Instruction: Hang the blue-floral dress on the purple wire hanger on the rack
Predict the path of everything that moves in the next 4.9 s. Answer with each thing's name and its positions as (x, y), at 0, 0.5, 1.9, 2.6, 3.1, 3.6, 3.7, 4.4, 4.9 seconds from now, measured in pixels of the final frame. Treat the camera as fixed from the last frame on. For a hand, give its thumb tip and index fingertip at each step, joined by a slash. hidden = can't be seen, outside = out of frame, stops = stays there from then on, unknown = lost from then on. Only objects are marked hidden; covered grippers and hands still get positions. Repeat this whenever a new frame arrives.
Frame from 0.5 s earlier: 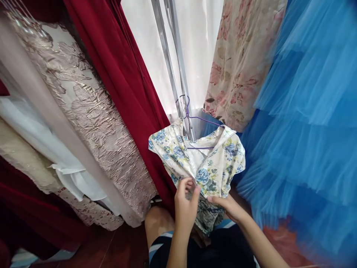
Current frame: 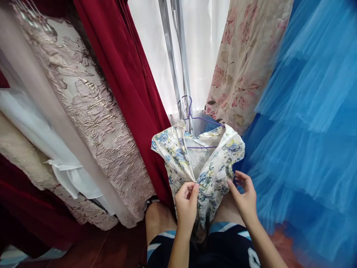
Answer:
blue-floral white dress: (201, 173) (197, 167) (193, 161) (194, 156) (204, 161) (208, 157) (207, 165) (207, 197) (199, 188)
left hand: (198, 184)/(199, 188) (200, 194)/(202, 195) (205, 181)/(207, 180) (165, 118)/(168, 122) (174, 158)/(174, 161) (217, 174)/(224, 162) (210, 174)/(216, 162) (199, 181)/(200, 174) (178, 192)/(180, 197)
right hand: (227, 181)/(232, 175) (200, 185)/(204, 196) (196, 130)/(196, 135) (198, 152)/(201, 157) (201, 173)/(201, 172) (203, 146)/(203, 150) (204, 143)/(204, 147) (207, 177)/(208, 178) (206, 145)/(201, 142)

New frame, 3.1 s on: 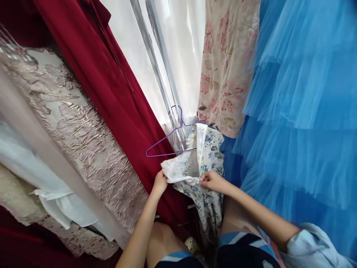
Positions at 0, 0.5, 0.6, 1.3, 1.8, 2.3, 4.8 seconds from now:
blue-floral white dress: (202, 170) (204, 166) (206, 174) (208, 212) (200, 201) (177, 190) hidden
left hand: (171, 171)/(172, 173) (214, 185)/(220, 172) (208, 186)/(212, 171) (198, 195)/(199, 186) (178, 209)/(181, 214) (137, 162)/(146, 158) unknown
right hand: (200, 184)/(201, 182) (199, 155)/(200, 159) (200, 151)/(200, 156) (205, 189)/(206, 190) (202, 154)/(197, 151) (200, 157)/(198, 160) (199, 229)/(191, 206)

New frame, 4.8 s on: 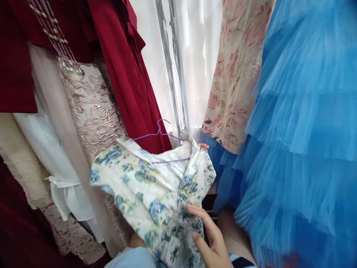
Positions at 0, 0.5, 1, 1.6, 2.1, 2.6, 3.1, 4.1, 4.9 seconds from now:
blue-floral white dress: hidden (170, 192) (187, 193) (195, 185) (189, 190) (184, 190) (185, 184) (188, 178) (193, 208)
right hand: (194, 238)/(189, 214) (193, 214)/(195, 214) (206, 208)/(206, 213) (210, 207)/(215, 212) (199, 211)/(201, 215) (193, 176)/(193, 177) (191, 149)/(192, 151) (198, 177)/(202, 181) (193, 190)/(195, 198)

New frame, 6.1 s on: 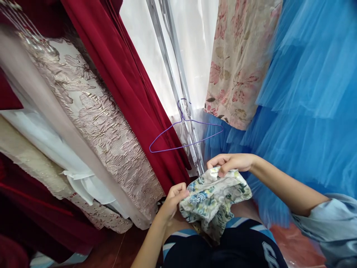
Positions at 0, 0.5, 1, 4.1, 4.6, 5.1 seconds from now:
blue-floral white dress: (213, 201) (192, 189) (184, 175) (193, 175) (197, 168) (195, 169)
left hand: (192, 193)/(189, 197) (150, 176)/(153, 176) (160, 138)/(163, 136) (160, 179)/(172, 170) (199, 187)/(191, 177) (195, 186)/(176, 176)
right hand: (220, 179)/(216, 177) (204, 151)/(199, 141) (201, 152)/(198, 151) (201, 193)/(206, 195) (210, 181)/(211, 180) (207, 181)/(210, 186)

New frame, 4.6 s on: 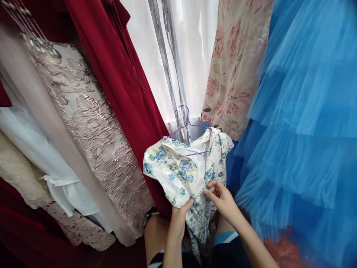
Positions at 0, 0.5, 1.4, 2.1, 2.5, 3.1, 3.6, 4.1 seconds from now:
blue-floral white dress: (191, 177) (189, 178) (192, 167) (195, 164) (189, 165) (213, 177) (210, 205) (208, 220)
left hand: (192, 198)/(184, 187) (189, 197)/(169, 185) (211, 199)/(212, 200) (189, 132)/(191, 136) unknown
right hand: (203, 192)/(205, 190) (200, 191)/(204, 197) (195, 137)/(195, 138) (198, 146)/(198, 149) (202, 168)/(203, 172) (206, 153)/(199, 162) (198, 180)/(204, 183) (201, 184)/(200, 188)

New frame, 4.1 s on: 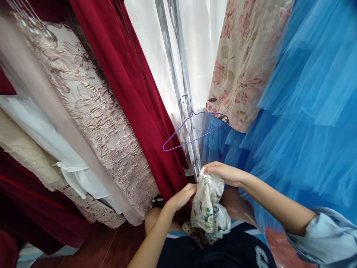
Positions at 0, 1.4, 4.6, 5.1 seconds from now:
blue-floral white dress: (210, 208) (184, 171) hidden (184, 177)
left hand: (201, 184)/(205, 190) (155, 138)/(159, 139) unknown
right hand: (204, 174)/(202, 178) (205, 145)/(206, 148) (195, 225)/(193, 179) (203, 192)/(202, 196)

